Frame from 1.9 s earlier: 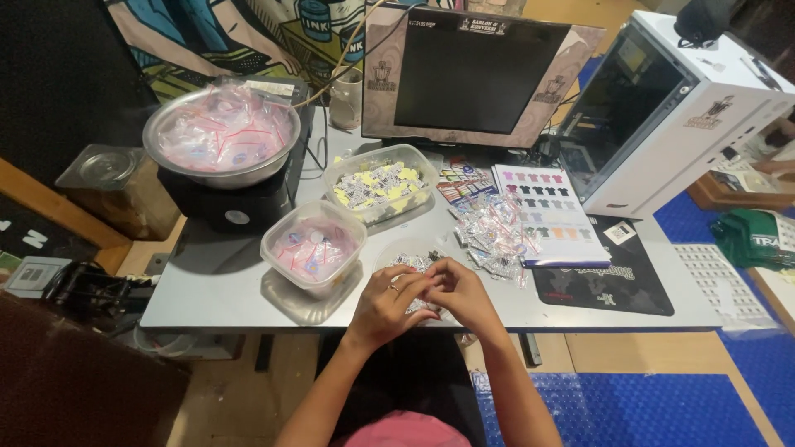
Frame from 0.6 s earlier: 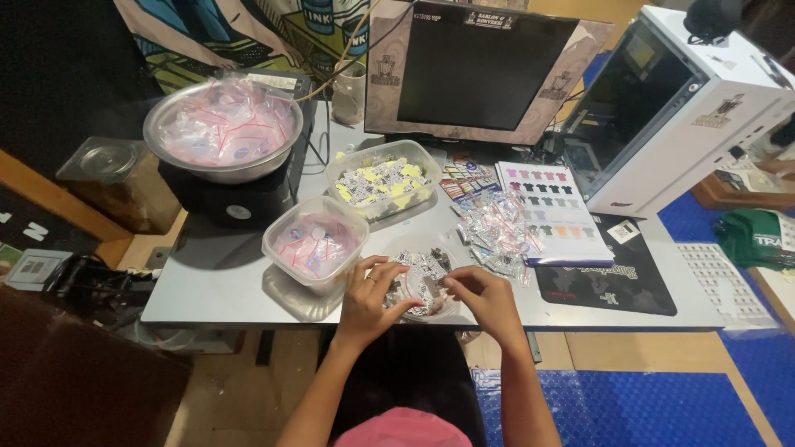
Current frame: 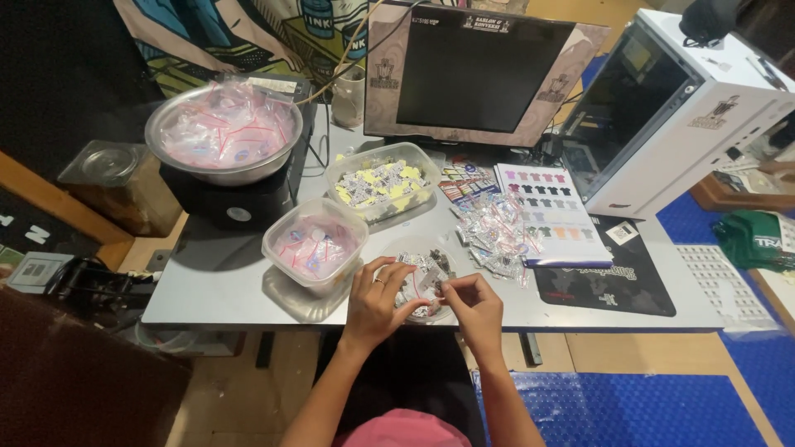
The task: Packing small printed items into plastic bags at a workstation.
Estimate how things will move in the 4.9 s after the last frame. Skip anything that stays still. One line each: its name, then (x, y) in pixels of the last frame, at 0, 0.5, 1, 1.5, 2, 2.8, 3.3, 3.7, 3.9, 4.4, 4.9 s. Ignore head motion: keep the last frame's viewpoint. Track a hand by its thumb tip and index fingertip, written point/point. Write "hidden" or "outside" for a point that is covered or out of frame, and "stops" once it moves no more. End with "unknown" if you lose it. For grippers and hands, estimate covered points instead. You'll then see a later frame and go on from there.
small clear zip bag: (420, 286) (422, 295) (425, 298) (426, 303) (424, 305) (417, 301) (416, 295) (419, 288) (418, 281) (427, 269) (425, 262)
left hand: (428, 299)/(414, 268) (432, 309)/(423, 276) (437, 312)/(427, 278) (436, 317)/(428, 288) (442, 320)/(431, 285) (406, 300)/(397, 268) (406, 289)/(394, 259) (411, 283)/(400, 253) (410, 280)/(402, 252) (436, 281)/(437, 252) (430, 271)/(431, 245)
right hand: (440, 287)/(445, 285) (437, 298)/(431, 289) (436, 297)/(435, 285) (437, 303)/(430, 294) (429, 302)/(433, 282) (422, 305)/(432, 286) (423, 296)/(422, 286) (425, 288)/(427, 279) (425, 282)/(425, 275) (425, 269)/(423, 261) (436, 253)/(425, 249)

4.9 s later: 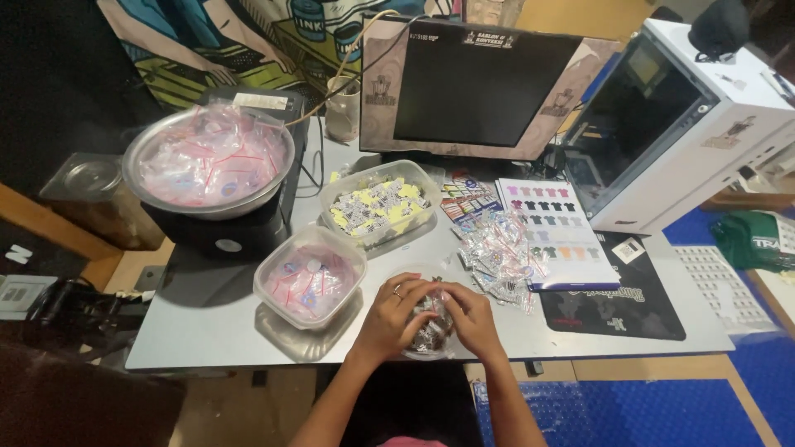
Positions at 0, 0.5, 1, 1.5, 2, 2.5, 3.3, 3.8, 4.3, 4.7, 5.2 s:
small clear zip bag: (430, 303) (428, 301) (422, 294) (416, 288) (415, 288) (419, 286) (423, 283) (424, 290) (434, 296) stops
left hand: (435, 313)/(436, 285) (439, 317)/(433, 287) (430, 304)/(418, 279) (426, 300)/(409, 275) (426, 299)/(415, 274) (427, 298)/(415, 272) (427, 297)/(414, 270) (429, 300)/(423, 269) (429, 307)/(435, 276) stops
right hand: (441, 292)/(429, 287) (446, 291)/(428, 293) (459, 292)/(436, 280) (421, 312)/(424, 302) (431, 293)/(434, 292) (437, 288)/(434, 268) (452, 275)/(443, 272) (430, 289)/(448, 265) (427, 296)/(438, 269) stops

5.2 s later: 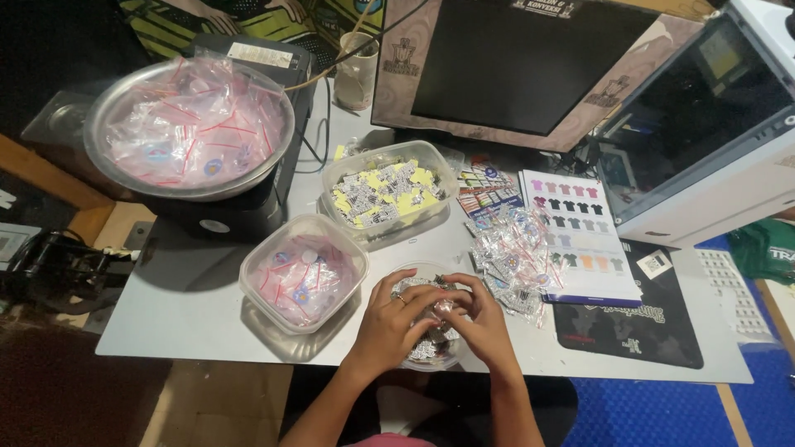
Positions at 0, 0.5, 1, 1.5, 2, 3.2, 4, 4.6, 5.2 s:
small clear zip bag: (442, 309) (427, 301) (428, 298) (426, 300) (427, 305) (422, 310) (420, 314) (434, 316) (433, 312)
left hand: (434, 320)/(446, 292) (405, 299)/(410, 268) (422, 308)/(415, 275) (418, 305)/(415, 279) (411, 300)/(408, 276) (417, 310)/(416, 288) (409, 307)/(422, 289) (443, 333)/(443, 296) (443, 331)/(434, 292)
right hand: (439, 309)/(445, 282) (440, 305)/(450, 280) (436, 311)/(443, 286) (432, 317)/(440, 286) (442, 308)/(449, 282) (439, 311)/(437, 305) (432, 312)/(432, 306) (433, 312)/(431, 306) (444, 315)/(443, 297)

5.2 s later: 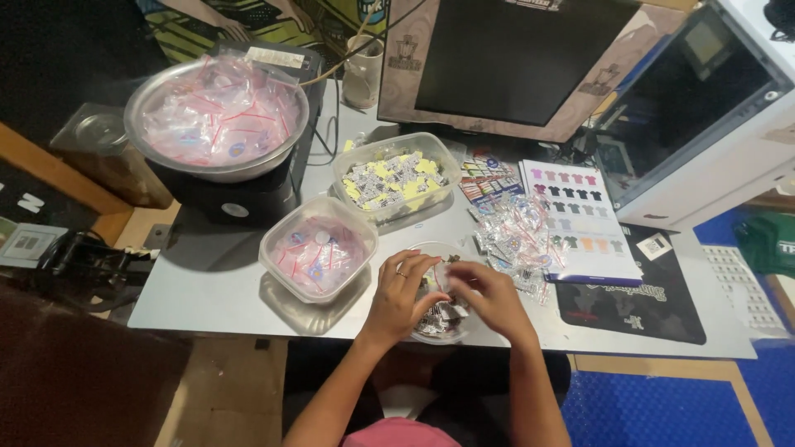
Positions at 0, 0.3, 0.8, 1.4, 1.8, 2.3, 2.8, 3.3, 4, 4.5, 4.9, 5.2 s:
left hand: (449, 295)/(439, 259) (446, 290)/(433, 254) (444, 285)/(432, 250) (441, 287)/(433, 252) (442, 287)/(428, 249) (438, 292)/(433, 254) (438, 290)/(432, 255) (436, 286)/(427, 251) (433, 289)/(430, 253) (445, 284)/(433, 251) stops
right hand: (449, 282)/(448, 267) (440, 312)/(440, 295) (429, 281)/(434, 271) (452, 260)/(451, 258) (454, 264)/(457, 250) (440, 267)/(432, 274) (444, 263)/(434, 272) (435, 274)/(446, 261) (433, 275)/(444, 271) (458, 261)/(469, 238) (467, 260)/(462, 254) (463, 261)/(469, 255)

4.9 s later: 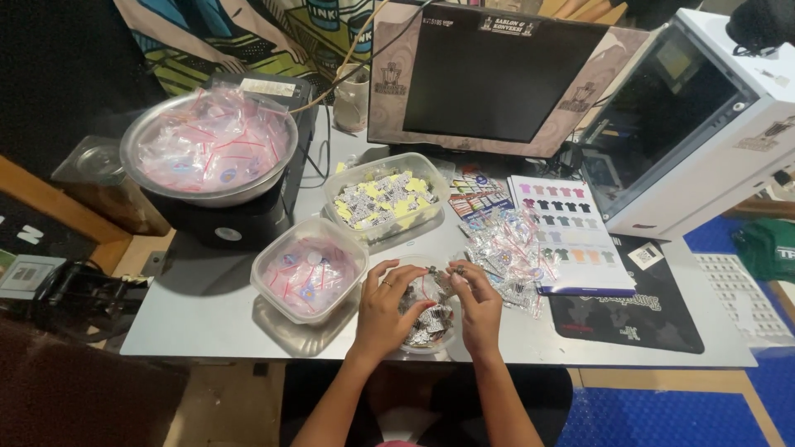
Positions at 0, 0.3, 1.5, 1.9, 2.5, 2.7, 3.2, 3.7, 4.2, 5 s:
small printed sticker: (447, 278) (445, 274) (431, 287) hidden hidden hidden hidden hidden hidden hidden
left hand: (433, 303)/(426, 272) (432, 300)/(423, 269) (431, 303)/(433, 273) (432, 306)/(435, 276) (431, 308)/(437, 277) (432, 308)/(435, 279) (408, 284)/(408, 255) (408, 285)/(412, 263) (414, 289)/(420, 274) (435, 312)/(435, 279)
right hand: (455, 275)/(450, 270) (451, 277)/(457, 270) (426, 293)/(432, 287) (430, 292)/(445, 280) (428, 291)/(434, 276) (426, 293)/(434, 277) (432, 289)/(441, 273) (428, 290)/(436, 275) stops

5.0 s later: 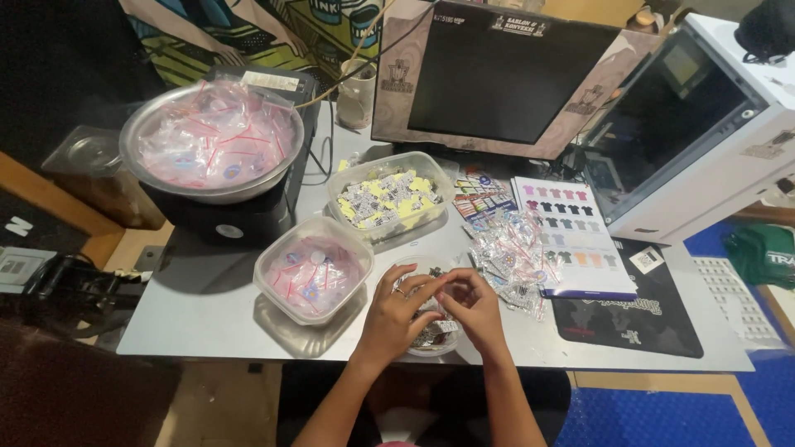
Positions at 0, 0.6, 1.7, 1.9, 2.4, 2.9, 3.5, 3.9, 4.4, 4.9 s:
small clear zip bag: (436, 297) (419, 283) (425, 286) (427, 285) (429, 286) (430, 286) (428, 293) (435, 294) (438, 293) (440, 290)
left hand: (442, 315)/(443, 282) (429, 298)/(411, 266) (434, 299)/(421, 265) (435, 300)/(424, 268) (432, 299)/(423, 267) (433, 299)/(426, 267) (434, 304)/(432, 272) (437, 308)/(438, 276) (435, 308)/(440, 277) (447, 313)/(439, 269)
right hand: (433, 295)/(443, 279) (434, 289)/(430, 281) (449, 279)/(449, 275) (451, 279)/(454, 276) (453, 288)/(447, 284) (448, 283)/(447, 275) (437, 286)/(436, 278) (435, 292)/(453, 277) (432, 293)/(450, 278) (439, 289)/(445, 275)

